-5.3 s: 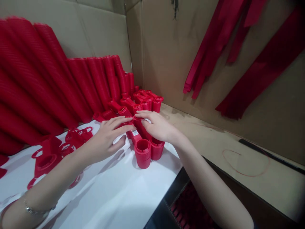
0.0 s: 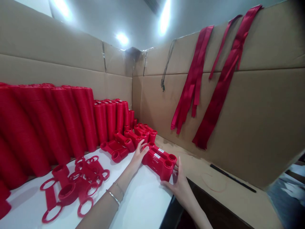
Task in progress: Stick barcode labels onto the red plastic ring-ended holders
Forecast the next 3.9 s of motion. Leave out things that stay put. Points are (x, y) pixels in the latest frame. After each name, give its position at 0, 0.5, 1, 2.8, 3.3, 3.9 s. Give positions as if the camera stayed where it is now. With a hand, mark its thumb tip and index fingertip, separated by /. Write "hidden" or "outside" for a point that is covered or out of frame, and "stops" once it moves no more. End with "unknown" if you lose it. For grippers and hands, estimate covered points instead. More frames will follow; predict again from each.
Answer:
single red holder with barcode label: (161, 151) (161, 151) (161, 151) (167, 154) (165, 145) (162, 148)
left hand: (147, 145)/(145, 140) (146, 144)/(149, 142) (145, 146)/(145, 144) (159, 155)/(166, 149) (156, 144)/(159, 142) (155, 145)/(157, 142)
right hand: (163, 178)/(180, 156) (161, 176)/(178, 156) (178, 164)/(176, 153) (175, 155)/(171, 145) (173, 150)/(171, 142) (169, 154)/(167, 150)

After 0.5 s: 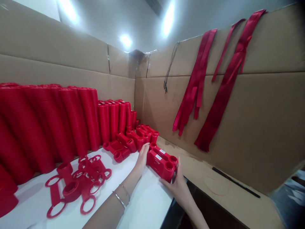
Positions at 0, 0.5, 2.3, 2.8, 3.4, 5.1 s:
single red holder with barcode label: (163, 151) (163, 151) (169, 155) (167, 146) (164, 149) (163, 154)
left hand: (148, 145)/(150, 143) (147, 147)/(147, 145) (161, 156)/(167, 150) (158, 145)/(161, 144) (157, 146)/(159, 143) (80, 212)/(92, 203)
right hand: (162, 177)/(179, 158) (180, 166)/(177, 155) (176, 157)/(172, 146) (174, 151)/(172, 144) (171, 156)/(168, 151) unknown

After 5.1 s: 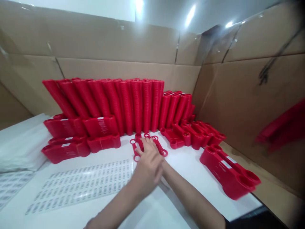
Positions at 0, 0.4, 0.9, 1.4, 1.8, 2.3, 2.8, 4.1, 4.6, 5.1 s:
short stack of red ring-ended holders: hidden (146, 146) (144, 151) (138, 153) (135, 154) (138, 158) (141, 163) (134, 154) stops
single red ring-ended holder: (135, 149) (135, 149) (134, 160) (119, 160) (132, 148) (139, 156) (141, 161) hidden hidden hidden
bunch of red ring-ended holders: (155, 145) (155, 145) (155, 145) (155, 145) (155, 145) (155, 145) (154, 142) (127, 158) (128, 161) (133, 143)
sheet of barcode labels: (83, 184) (83, 177) (69, 171) stops
left hand: (160, 167)/(165, 166) (127, 170)/(129, 162) (132, 177)/(137, 171) (109, 150)/(108, 148) (117, 143)/(118, 141) (130, 151)/(131, 147) (133, 157)/(135, 159) (119, 145)/(118, 144) (122, 148)/(121, 145) (126, 124)/(126, 127)

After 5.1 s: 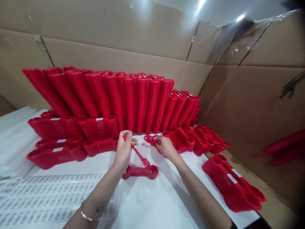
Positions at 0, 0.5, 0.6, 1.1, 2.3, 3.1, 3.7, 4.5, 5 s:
bunch of red ring-ended holders: (138, 153) (143, 153) (143, 153) (138, 146) (136, 149) (134, 154) (136, 151) (137, 151) (138, 150)
right hand: (157, 145)/(156, 146) (145, 148)/(144, 146) (144, 148)/(142, 146) (149, 139)/(144, 139) (138, 146)/(144, 145) (131, 159)/(138, 152) (133, 158)/(141, 152) (156, 141)/(158, 140) (147, 141)/(144, 139)

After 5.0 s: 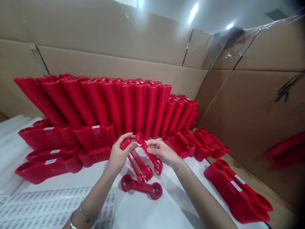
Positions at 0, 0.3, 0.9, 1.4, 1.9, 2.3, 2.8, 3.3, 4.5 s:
short stack of red ring-ended holders: (142, 187) (142, 187) (142, 187) (142, 187) (142, 187) (142, 187) (142, 166) (148, 153) (148, 153)
bunch of red ring-ended holders: (137, 160) (138, 165) (137, 161) (134, 164) (133, 170) (131, 171) (109, 157) (117, 176) (132, 176)
sheet of barcode labels: (58, 211) (58, 211) (58, 211) (58, 211) (58, 211) (58, 211) (58, 211) (58, 211) (47, 224)
left hand: (136, 142)/(133, 135) (139, 145)/(135, 134) (138, 144)/(136, 133) (137, 146)/(132, 138) (138, 149)/(139, 142) (131, 145)/(131, 141) (110, 133)/(110, 127) (122, 146)/(124, 139) (97, 196)/(104, 182)
right hand: (146, 150)/(143, 147) (145, 150)/(143, 147) (144, 150)/(147, 152) (145, 149)/(143, 151) (136, 173)/(129, 172) (141, 172)/(129, 179) (142, 170)/(142, 169) (129, 196)/(114, 178) (138, 194)/(131, 190)

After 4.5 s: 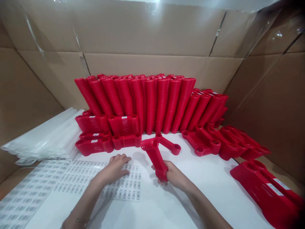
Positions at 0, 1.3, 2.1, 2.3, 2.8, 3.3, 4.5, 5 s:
sheet of barcode labels: (98, 180) (131, 177) stops
left hand: (127, 170)/(131, 162) (155, 163)/(155, 167) (160, 161)/(160, 166) (159, 162)/(159, 164) (148, 154)/(147, 148) (145, 163)/(148, 163) (154, 165)/(154, 168) (158, 161)/(157, 164)
right hand: (162, 174)/(155, 170) (169, 170)/(165, 170) (170, 173)/(164, 170) (169, 173)/(164, 172) (167, 174)/(163, 176) (170, 168)/(161, 164) (173, 170)/(165, 165) (172, 171)/(164, 167)

